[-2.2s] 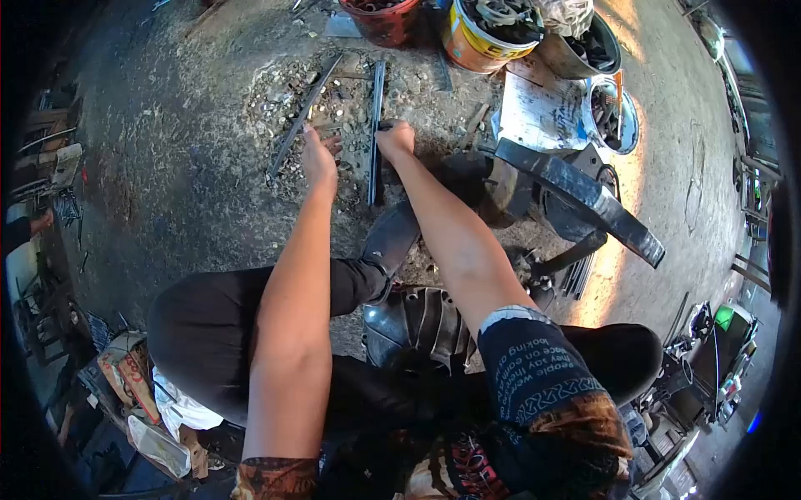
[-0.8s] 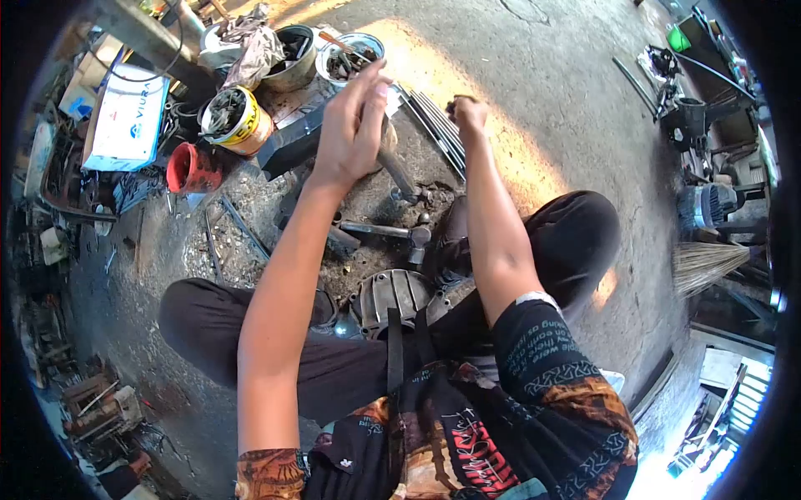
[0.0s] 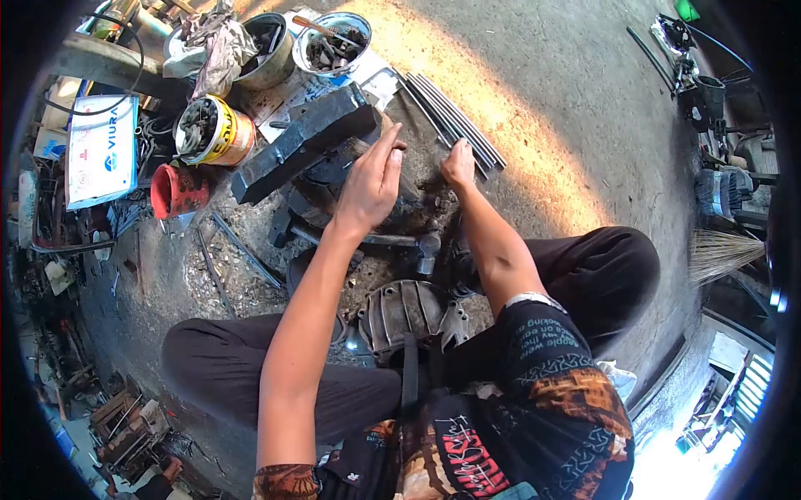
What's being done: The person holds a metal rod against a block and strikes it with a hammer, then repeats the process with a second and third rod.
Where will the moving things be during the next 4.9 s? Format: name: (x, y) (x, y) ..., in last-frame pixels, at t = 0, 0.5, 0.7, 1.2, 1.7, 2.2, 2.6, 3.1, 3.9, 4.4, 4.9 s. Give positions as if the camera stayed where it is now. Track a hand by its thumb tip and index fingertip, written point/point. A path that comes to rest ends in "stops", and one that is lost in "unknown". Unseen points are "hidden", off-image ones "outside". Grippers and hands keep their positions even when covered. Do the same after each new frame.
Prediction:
thin metal rod: (432, 121) (420, 29) (345, 1) (233, 157) (196, 146) (113, 214) (180, 158) (211, 159) (247, 203) (256, 206) (263, 197)
ball-peen hammer with wooden handle: (409, 190) (409, 190) (409, 190) (409, 190) (409, 190) (409, 190) (409, 190) (409, 190) (389, 180) (407, 185) (326, 253)
left hand: (397, 150)/(397, 126) (359, 84)/(362, 52) (96, 52)/outside (27, 213)/(61, 83) (23, 251)/(28, 189) (140, 179)/(132, 165) (181, 180)/(182, 161) (210, 175)/(209, 163) (252, 196)/(250, 193) (261, 200)/(264, 199) (264, 194)/(263, 206)
right hand: (448, 150)/(455, 148) (437, 62)/(432, 73) (391, 52)/(380, 60) (260, 176)/(256, 182) (236, 169)/(252, 172) (117, 148)/(105, 112) outside outside (402, 169)/(394, 173) (433, 128)/(431, 131) (365, 120)/(385, 101)

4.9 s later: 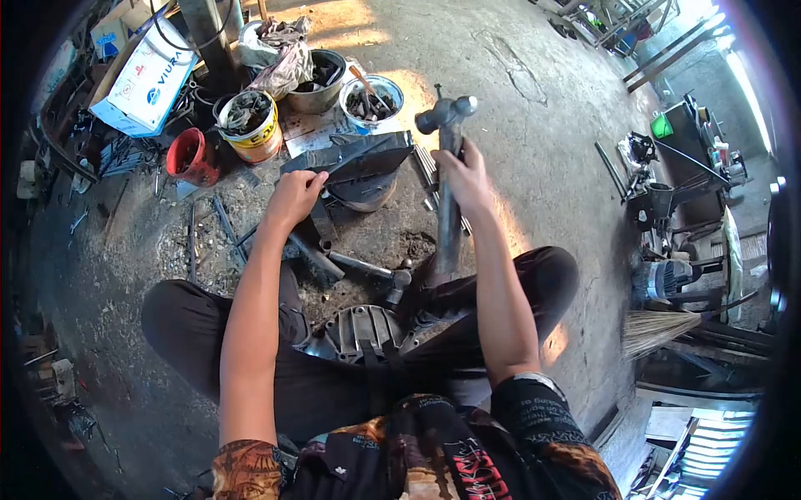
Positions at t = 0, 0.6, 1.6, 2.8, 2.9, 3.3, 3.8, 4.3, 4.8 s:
ball-peen hammer with wooden handle: (449, 172) (414, 173) (413, 176) (417, 183) (416, 177) (407, 187) (418, 179) (410, 186) (421, 180)
right hand: (433, 148)/(441, 144) (404, 151)/(419, 153) (407, 146)/(424, 157) (402, 156)/(422, 165) (405, 149)/(425, 157) (395, 157)/(412, 167) (408, 152)/(425, 161) (402, 156)/(423, 158) (414, 144)/(427, 162)

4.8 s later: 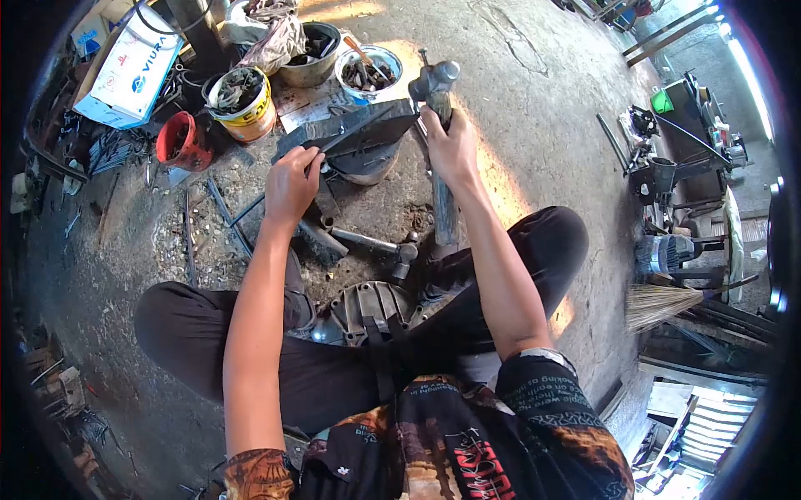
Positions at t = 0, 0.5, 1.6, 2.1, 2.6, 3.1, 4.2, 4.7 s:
ball-peen hammer with wooden handle: (442, 145) (439, 117) (440, 123) (439, 150) (449, 124) (445, 155) (438, 152) (433, 141)
right hand: (423, 110)/(436, 129) (423, 89)/(437, 105) (424, 94)/(437, 106) (426, 111)/(434, 136) (429, 88)/(447, 108) (430, 116)/(441, 142) (421, 114)/(431, 137) (407, 107)/(428, 124)

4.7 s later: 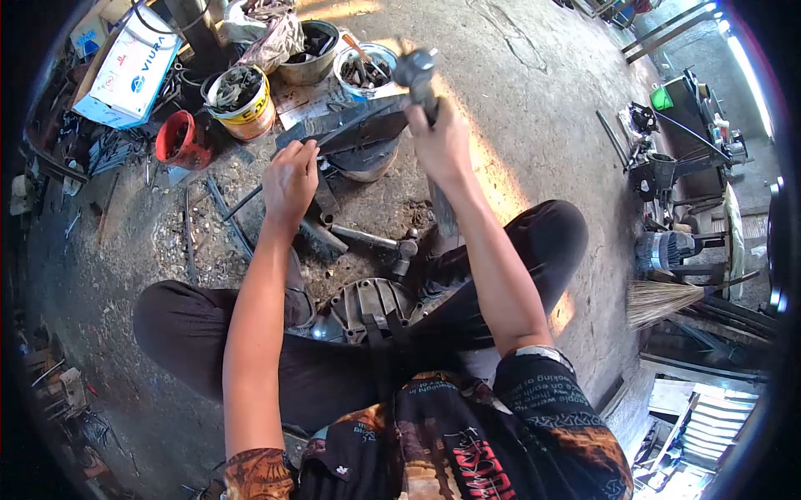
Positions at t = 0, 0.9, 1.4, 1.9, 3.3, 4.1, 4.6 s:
right hand: (406, 101)/(426, 118) (410, 109)/(428, 126) (418, 108)/(432, 118) (422, 102)/(437, 117) (426, 90)/(440, 110) (421, 106)/(436, 127) (408, 114)/(424, 126)

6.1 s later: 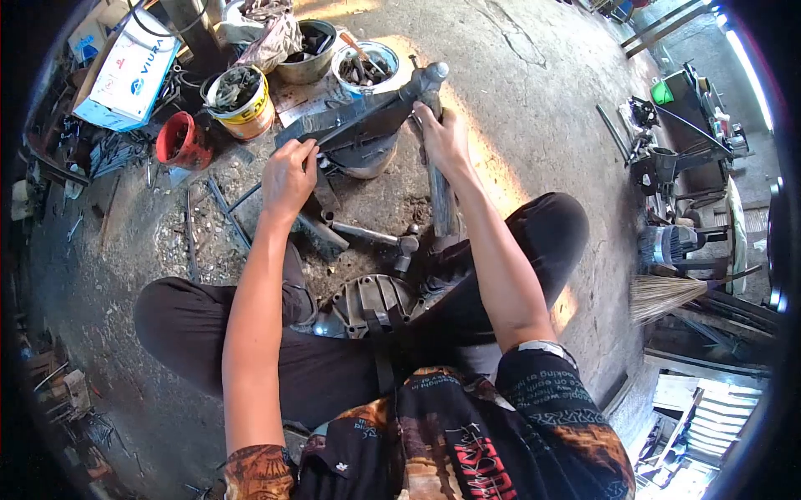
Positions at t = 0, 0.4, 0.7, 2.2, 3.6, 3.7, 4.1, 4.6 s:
ball-peen hammer with wooden handle: (436, 141) (432, 135) (428, 145) (438, 132) (428, 137) (441, 119) (435, 146) (421, 141)
right hand: (416, 105)/(428, 128) (412, 101)/(429, 120) (413, 111)/(431, 121) (422, 97)/(436, 118) (408, 100)/(425, 121) (423, 82)/(436, 99) (415, 101)/(421, 128) (397, 106)/(422, 117)

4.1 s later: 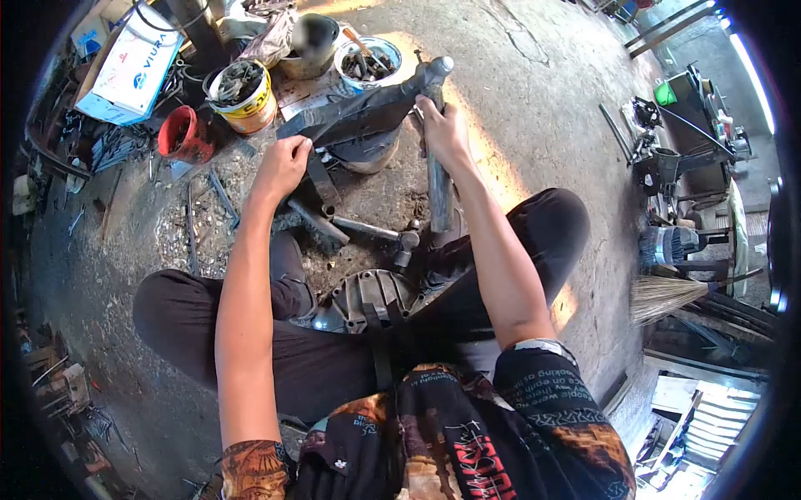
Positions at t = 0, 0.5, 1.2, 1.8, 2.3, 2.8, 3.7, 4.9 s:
thin metal rod: (309, 144) (320, 143) (319, 145) (319, 145) (320, 144) (323, 146) (312, 103) (313, 118)
ball-peen hammer with wooden handle: (437, 140) (422, 135) (438, 139) (438, 114) (437, 149) (404, 204) (402, 170) hidden
left hand: (311, 141)/(307, 148) (323, 143)/(319, 149) (323, 142)/(312, 159) (322, 141)/(310, 162) (323, 143)/(309, 162) (324, 144)/(313, 165) (315, 101)/(326, 105) (320, 120)/(325, 131)
right hand: (416, 95)/(423, 122) (398, 100)/(423, 111) (422, 100)/(434, 125) (417, 79)/(433, 98) (438, 105)/(430, 124) (405, 180)/(395, 179) (415, 163)/(416, 172) (384, 92)/(375, 96)

